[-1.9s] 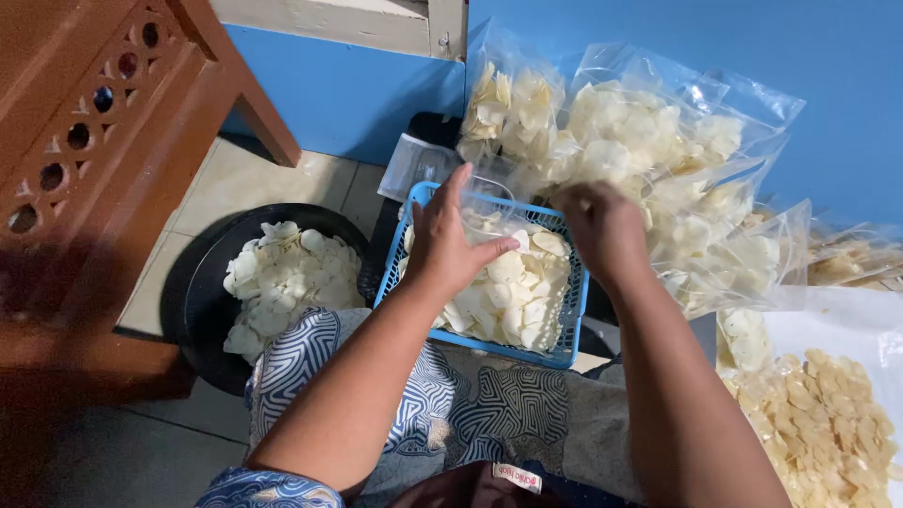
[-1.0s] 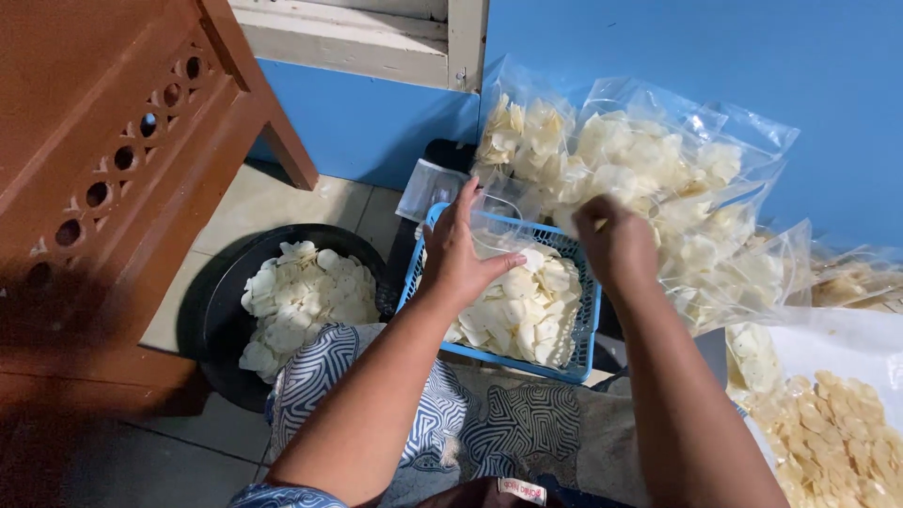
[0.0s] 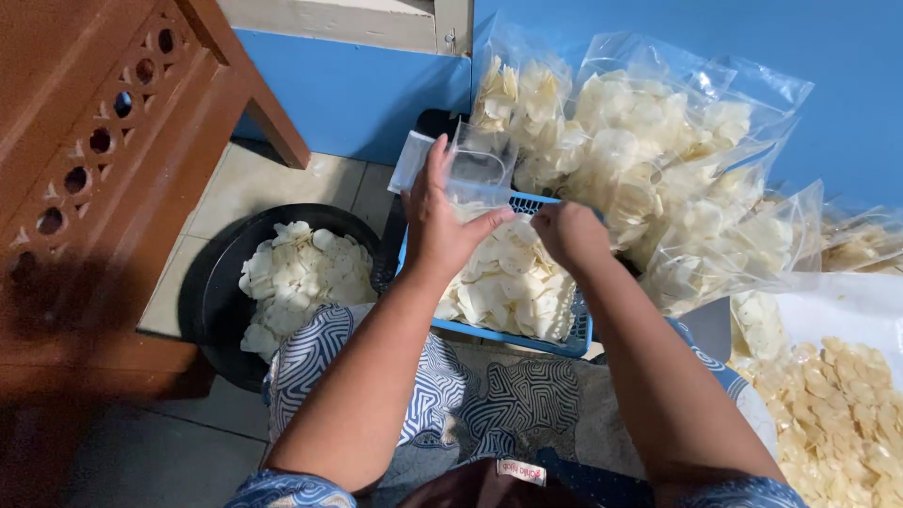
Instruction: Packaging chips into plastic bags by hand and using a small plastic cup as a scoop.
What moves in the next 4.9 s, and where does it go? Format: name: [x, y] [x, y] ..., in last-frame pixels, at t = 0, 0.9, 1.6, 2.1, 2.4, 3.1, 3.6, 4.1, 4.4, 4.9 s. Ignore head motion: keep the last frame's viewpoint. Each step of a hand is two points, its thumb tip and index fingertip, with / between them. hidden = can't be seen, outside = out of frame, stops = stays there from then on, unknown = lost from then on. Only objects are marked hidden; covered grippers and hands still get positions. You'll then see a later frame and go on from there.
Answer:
clear plastic bag: [477, 176] [483, 196] [484, 186] [473, 174] [470, 173] [476, 172] [478, 185] [492, 202] [491, 190] [485, 186]
pale round chip: hidden hidden hidden hidden hidden hidden [559, 203] [513, 182] hidden hidden
left hand: [514, 219]/[444, 140] [520, 229]/[460, 146] [520, 221]/[457, 142] [510, 216]/[436, 139] [512, 213]/[434, 133] [512, 216]/[440, 137] [515, 221]/[443, 136] [534, 242]/[469, 143] [528, 230]/[458, 139] [523, 226]/[450, 138]
right hand: [542, 224]/[539, 225] [593, 170]/[606, 163] [543, 215]/[545, 218] [515, 248]/[524, 236] [547, 233]/[555, 219] [533, 263]/[515, 235] [577, 207]/[576, 202] [542, 165]/[543, 170] [548, 209]/[548, 208] [535, 246]/[536, 245]

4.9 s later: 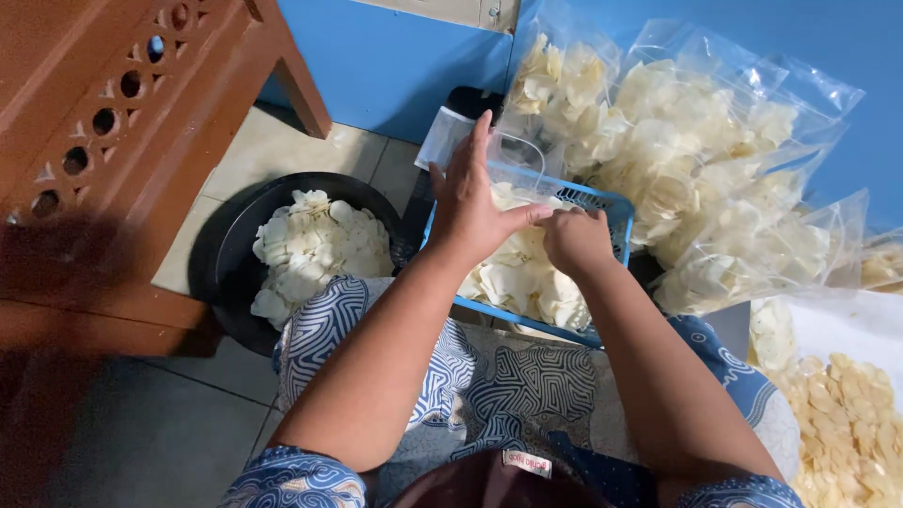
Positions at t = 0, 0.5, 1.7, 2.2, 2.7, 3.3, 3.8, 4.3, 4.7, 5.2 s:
clear plastic bag: [516, 169] [519, 189] [509, 168] [522, 183] [519, 166] [507, 156] [520, 181] [480, 133] [468, 127] [506, 151]
left hand: [551, 214]/[486, 115] [546, 230]/[503, 126] [542, 212]/[484, 113] [551, 229]/[511, 121] [551, 205]/[490, 109] [536, 208]/[475, 111] [551, 225]/[504, 117] [512, 170]/[443, 97] [505, 171]/[427, 93] [535, 200]/[470, 109]
right hand: [551, 238]/[551, 237] [640, 137]/[642, 138] [563, 237]/[563, 229] [619, 145]/[646, 144] [581, 208]/[568, 202] [551, 238]/[551, 231] [584, 159]/[597, 137] [524, 285]/[505, 249] [557, 260]/[531, 237] [603, 204]/[579, 196]

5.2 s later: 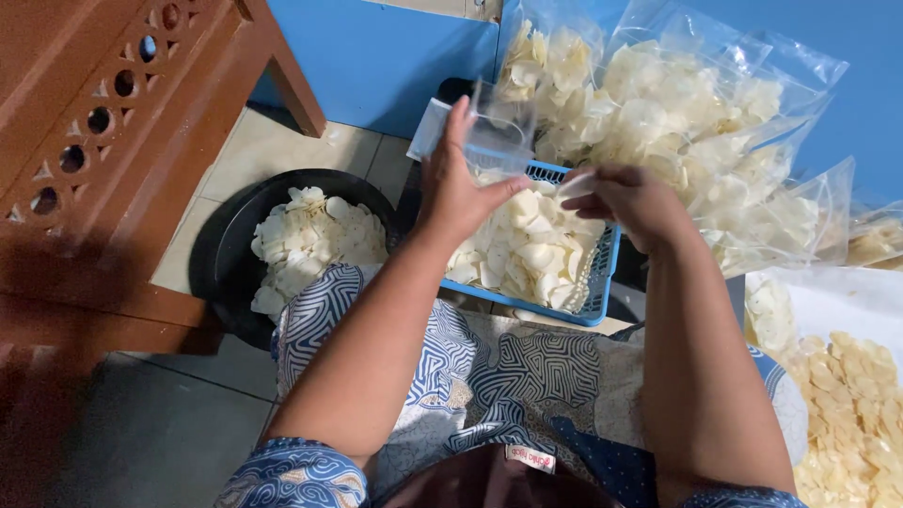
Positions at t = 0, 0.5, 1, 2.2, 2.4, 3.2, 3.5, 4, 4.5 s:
clear plastic bag: [498, 138] [516, 173] [510, 148] [506, 144] [506, 147] [517, 176] [514, 160] [510, 162] [514, 174]
pale round chip: [576, 185] [554, 129] hidden hidden hidden hidden hidden hidden hidden
pale round chip: hidden hidden hidden hidden hidden hidden hidden [563, 169] [560, 143]
left hand: [530, 186]/[461, 98] [551, 210]/[495, 109] [542, 193]/[477, 94] [529, 193]/[475, 104] [528, 196]/[474, 104] [548, 218]/[502, 113] [543, 201]/[488, 103] [540, 202]/[484, 102] [543, 215]/[495, 111]
right hand: [598, 188]/[574, 182] [580, 135]/[572, 117] [602, 136]/[557, 143] [553, 265]/[545, 232] [557, 241]/[555, 235] [569, 141]/[566, 139] [562, 203]/[559, 201] [588, 172]/[593, 170] [587, 141]/[583, 137]

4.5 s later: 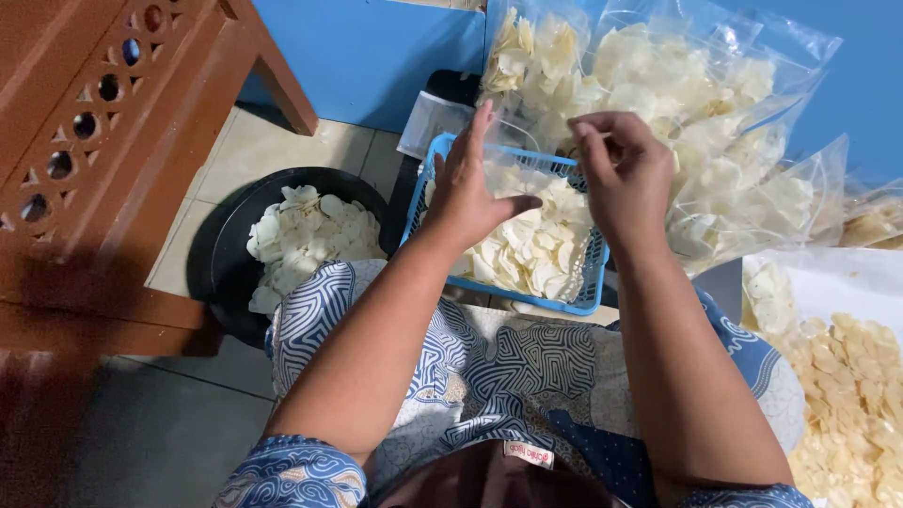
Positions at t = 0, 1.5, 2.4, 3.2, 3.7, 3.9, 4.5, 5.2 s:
clear plastic bag: [508, 167] [505, 167] [473, 127] [505, 155] [485, 154] [483, 145] [462, 178] [485, 192]
pale round chip: hidden hidden hidden hidden hidden hidden [555, 223] [546, 161]
left hand: [538, 208]/[487, 104] [537, 208]/[486, 104] [503, 172]/[438, 87] [537, 202]/[477, 86] [516, 194]/[448, 103] [515, 193]/[440, 107] [496, 220]/[421, 131] [520, 234]/[454, 138]
right hand: [580, 131]/[577, 127] [566, 125]/[557, 125] [535, 214]/[530, 211] [575, 114]/[578, 99] [540, 241]/[541, 237] [527, 301]/[510, 258] [571, 221]/[569, 217] [558, 156]/[575, 163]

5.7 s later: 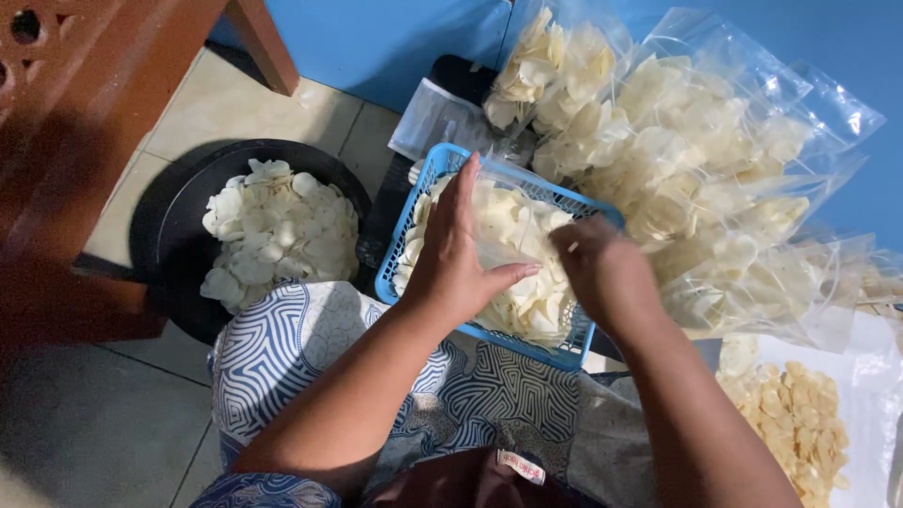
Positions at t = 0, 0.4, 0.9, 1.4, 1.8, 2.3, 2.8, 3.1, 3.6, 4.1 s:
clear plastic bag: [505, 219] [506, 217] [514, 225] [502, 207] [502, 198] [506, 211] [518, 229] [511, 220] [510, 223] [521, 232]
left hand: [536, 265]/[466, 153] [531, 266]/[466, 153] [538, 277]/[486, 156] [531, 255]/[462, 144] [531, 251]/[454, 142] [535, 258]/[464, 143] [541, 287]/[495, 165] [535, 271]/[479, 160] [531, 274]/[473, 162] [546, 289]/[496, 170]
right hand: [560, 249]/[561, 247] [535, 275]/[544, 286] [614, 215]/[615, 216] [561, 296]/[572, 265] [555, 312]/[555, 255] [578, 247]/[582, 234] [597, 228]/[602, 230] [582, 263]/[577, 257] [586, 258]/[590, 268] [598, 230]/[633, 224]

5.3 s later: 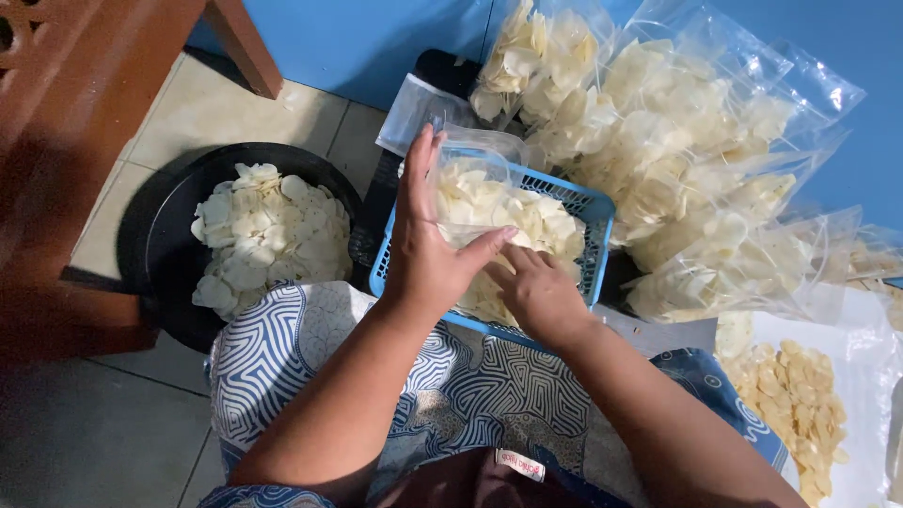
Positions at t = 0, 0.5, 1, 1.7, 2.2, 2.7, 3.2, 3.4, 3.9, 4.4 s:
clear plastic bag: [474, 183] [500, 209] [517, 226] [505, 214] [517, 226] [483, 194] [501, 221] [511, 224] [418, 161] [389, 166]
pale round chip: hidden hidden hidden hidden hidden hidden [601, 187] [525, 219] hidden hidden
left hand: [506, 236]/[426, 137] [529, 262]/[458, 150] [540, 281]/[489, 165] [531, 266]/[467, 154] [538, 279]/[489, 166] [510, 246]/[432, 142] [529, 271]/[472, 156] [536, 280]/[484, 162] [475, 212]/[355, 116] [451, 216]/[327, 127]
right hand: [503, 294]/[490, 261] [583, 226]/[581, 216] [613, 214]/[597, 201] [564, 259]/[565, 253] [587, 218]/[589, 206] [521, 276]/[500, 248] [625, 197]/[632, 186] [566, 217]/[559, 195] [491, 264]/[481, 242] [459, 278]/[441, 251]

